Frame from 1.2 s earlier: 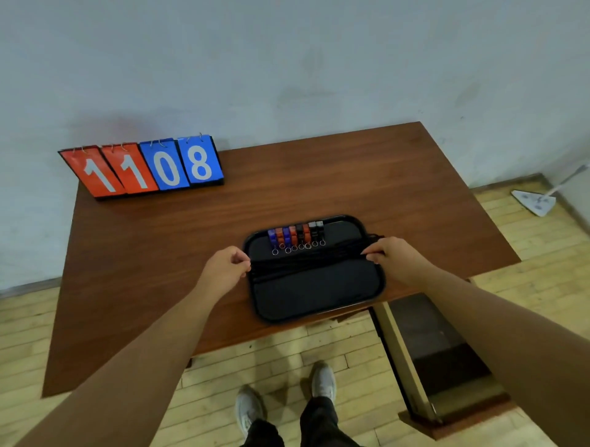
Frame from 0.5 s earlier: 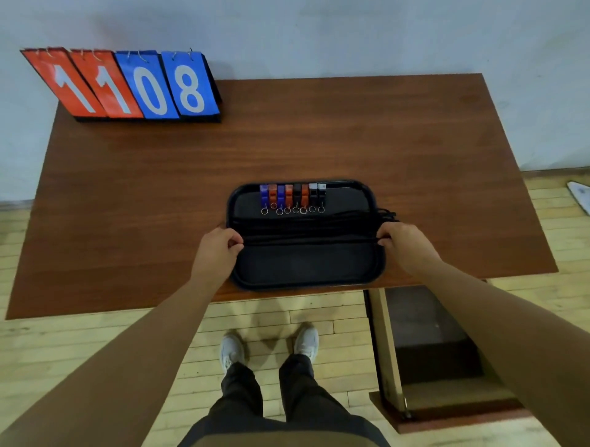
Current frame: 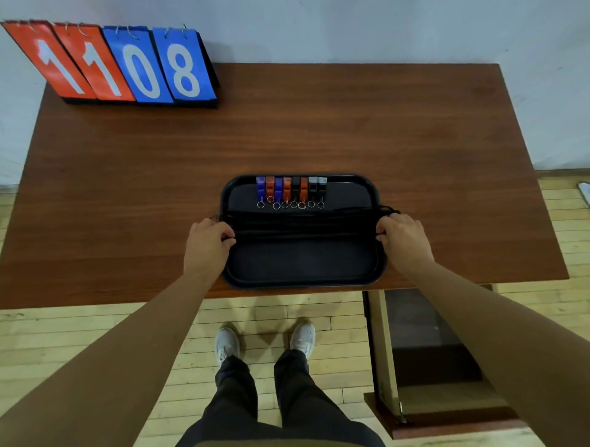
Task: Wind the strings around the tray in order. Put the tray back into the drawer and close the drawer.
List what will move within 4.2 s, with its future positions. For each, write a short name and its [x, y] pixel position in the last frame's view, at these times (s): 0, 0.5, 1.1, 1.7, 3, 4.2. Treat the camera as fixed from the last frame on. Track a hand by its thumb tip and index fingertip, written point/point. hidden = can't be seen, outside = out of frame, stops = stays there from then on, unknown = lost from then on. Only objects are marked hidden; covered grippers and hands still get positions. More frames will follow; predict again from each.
black tray with whistles: [302, 231] [302, 231] [303, 233] [303, 230] [275, 220] [398, 262]
left hand: [232, 238]/[232, 235] [232, 231]/[226, 223] [225, 214]/[225, 239] [222, 190]/[220, 209] [215, 218]/[213, 215] [319, 237]/[320, 226]
right hand: [384, 236]/[381, 234] [381, 227]/[378, 221] [355, 182]/[364, 172] [380, 226]/[379, 221] [338, 218]/[335, 214] [500, 309]/[496, 296]

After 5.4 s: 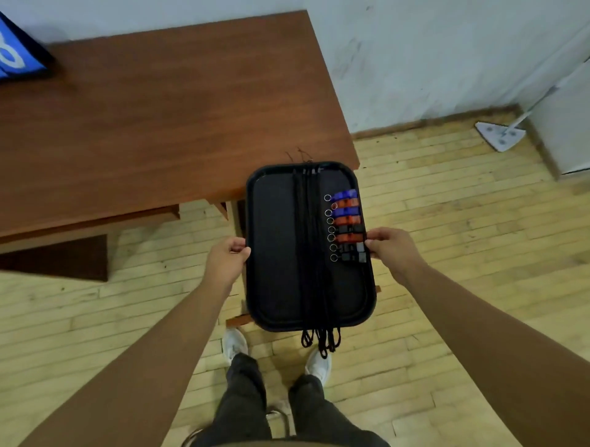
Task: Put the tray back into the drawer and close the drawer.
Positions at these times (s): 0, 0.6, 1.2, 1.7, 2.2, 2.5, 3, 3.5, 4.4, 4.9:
black tray with whistles: [309, 246] [300, 275] [292, 243] [287, 236] [287, 239] [286, 240] [285, 239] [290, 247] [290, 247] hidden
wooden drawer: [300, 258] [300, 258] [300, 258] [300, 258] [300, 258] [300, 258] [300, 258] [294, 250] [286, 222] [278, 204]
left hand: [246, 251]/[249, 245] [247, 279]/[247, 273] [246, 247]/[246, 240] [255, 241]/[244, 237] [259, 245]/[249, 244] [259, 248]/[249, 246] [260, 256]/[258, 258] [264, 313]/[271, 321] [238, 251]/[246, 252] [235, 208]/[239, 207]
right hand: [369, 246]/[364, 241] [351, 269]/[347, 265] [337, 228]/[332, 225] [330, 228]/[324, 224] [324, 227]/[320, 237] [321, 227]/[318, 239] [320, 239]/[319, 245] [342, 292]/[334, 308] [332, 229]/[327, 240] [323, 189]/[311, 196]

